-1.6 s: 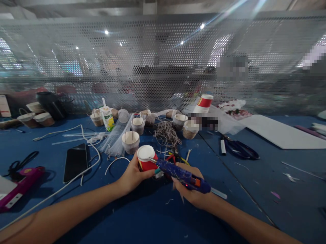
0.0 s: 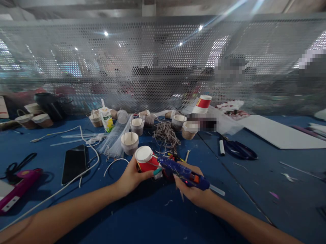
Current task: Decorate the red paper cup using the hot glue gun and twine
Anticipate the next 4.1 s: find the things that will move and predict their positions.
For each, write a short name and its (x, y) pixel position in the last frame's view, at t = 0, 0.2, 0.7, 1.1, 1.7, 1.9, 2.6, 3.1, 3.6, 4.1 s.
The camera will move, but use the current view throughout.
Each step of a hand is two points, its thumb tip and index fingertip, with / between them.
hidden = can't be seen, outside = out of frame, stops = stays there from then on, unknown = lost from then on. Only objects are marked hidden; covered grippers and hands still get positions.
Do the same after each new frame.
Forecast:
blue hot glue gun: (182, 173) (183, 172) (182, 169) (174, 159) (176, 167) (175, 174) hidden hidden (202, 193) (202, 193)
left hand: (156, 172)/(150, 154) (156, 172)/(149, 154) (156, 174)/(150, 154) (156, 174)/(149, 153) (156, 173)/(147, 152) (155, 172)/(146, 152) (154, 171)/(146, 153) (154, 171)/(146, 152) (151, 168)/(142, 152) (149, 167)/(139, 155)
right hand: (173, 173)/(179, 182) (173, 173)/(178, 181) (173, 173)/(176, 177) (180, 165)/(182, 160) (181, 176)/(180, 155) (174, 182)/(172, 161) (168, 158)/(166, 158) (164, 168)/(166, 163) (164, 176)/(165, 175) (162, 169)/(166, 171)

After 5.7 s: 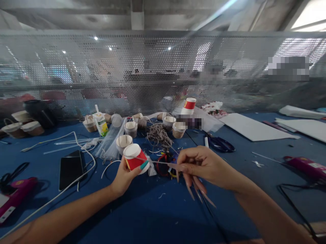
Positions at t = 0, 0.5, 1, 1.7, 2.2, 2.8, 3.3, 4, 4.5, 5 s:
red and white paper cup: (135, 159) (136, 160) (136, 159) (135, 158) (135, 160) (138, 159) (144, 162) stops
strand of twine: (156, 162) (150, 176) (143, 190) (152, 157) (150, 163) (146, 163) (150, 166) (152, 159) (150, 162) (149, 159)
right hand: (173, 166)/(180, 176) (169, 194)/(176, 207) (148, 226)/(165, 242) (162, 149)/(164, 143) (156, 173)/(154, 154) (149, 173)/(160, 176) (151, 168)/(163, 165) (159, 160)/(160, 155) (158, 158)/(158, 157) (153, 161)/(160, 156)

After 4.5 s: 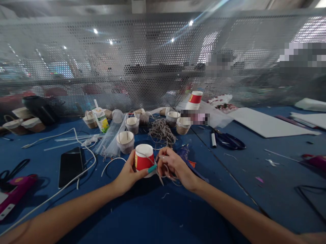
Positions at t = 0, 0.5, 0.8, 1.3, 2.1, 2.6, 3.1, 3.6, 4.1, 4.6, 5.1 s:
left hand: (150, 169)/(145, 152) (150, 169)/(141, 145) (151, 169)/(136, 143) (151, 168)/(142, 148) (151, 168)/(142, 150) (147, 165)/(138, 147) (152, 170)/(134, 142) (153, 173)/(139, 149) (153, 174)/(142, 149) unknown
right hand: (161, 156)/(161, 155) (156, 159)/(163, 154) (163, 151)/(166, 149) (153, 164)/(162, 165) (148, 185)/(161, 173) (153, 170)/(160, 176) (157, 161)/(161, 168) (163, 155)/(169, 169) (165, 153)/(160, 162) (169, 147)/(170, 161) (169, 150)/(173, 163)

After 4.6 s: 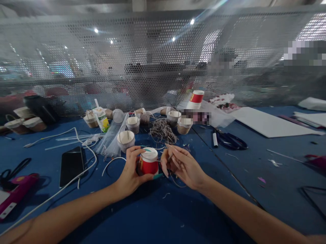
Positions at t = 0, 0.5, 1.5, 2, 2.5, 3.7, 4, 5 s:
strand of twine: (158, 161) (158, 163) (158, 163) stops
right hand: (170, 147)/(171, 161) (170, 150)/(174, 163) (165, 153)/(171, 165) (164, 152)/(170, 165) (166, 153)/(172, 166) (164, 155)/(172, 166) stops

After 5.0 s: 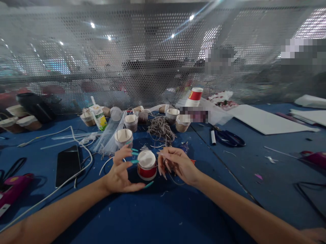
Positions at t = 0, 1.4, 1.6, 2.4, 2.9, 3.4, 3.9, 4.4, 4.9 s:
left hand: (142, 182)/(132, 160) (147, 174)/(141, 149) (148, 177)/(142, 148) (148, 179)/(145, 148) (149, 179)/(145, 149) (148, 182)/(146, 150) (148, 181)/(147, 151) (148, 181)/(147, 152) (146, 174)/(145, 150)
right hand: (161, 153)/(168, 163) (162, 155)/(166, 162) (162, 155)/(166, 161) (164, 157)/(171, 162) (162, 158)/(168, 163) (160, 158)/(167, 162) (161, 158)/(168, 163) (161, 160)/(169, 166) (164, 156)/(171, 161)

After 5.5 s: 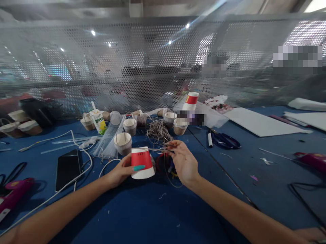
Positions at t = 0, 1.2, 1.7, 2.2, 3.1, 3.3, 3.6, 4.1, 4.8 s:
strand of twine: (157, 151) (153, 158) (149, 163) (146, 161) (147, 164) (144, 158) stops
left hand: (137, 169)/(143, 155) (150, 175)/(148, 155) (152, 177)/(147, 155) (151, 169)/(143, 151) (152, 172)/(145, 153) (149, 167)/(142, 152) stops
right hand: (176, 151)/(174, 144) (162, 175)/(158, 177) (161, 171)/(152, 158) (159, 173)/(148, 157) (161, 169)/(164, 148) (161, 177)/(157, 163) (156, 189)/(152, 188) (155, 184)/(150, 184) (162, 179)/(148, 171)

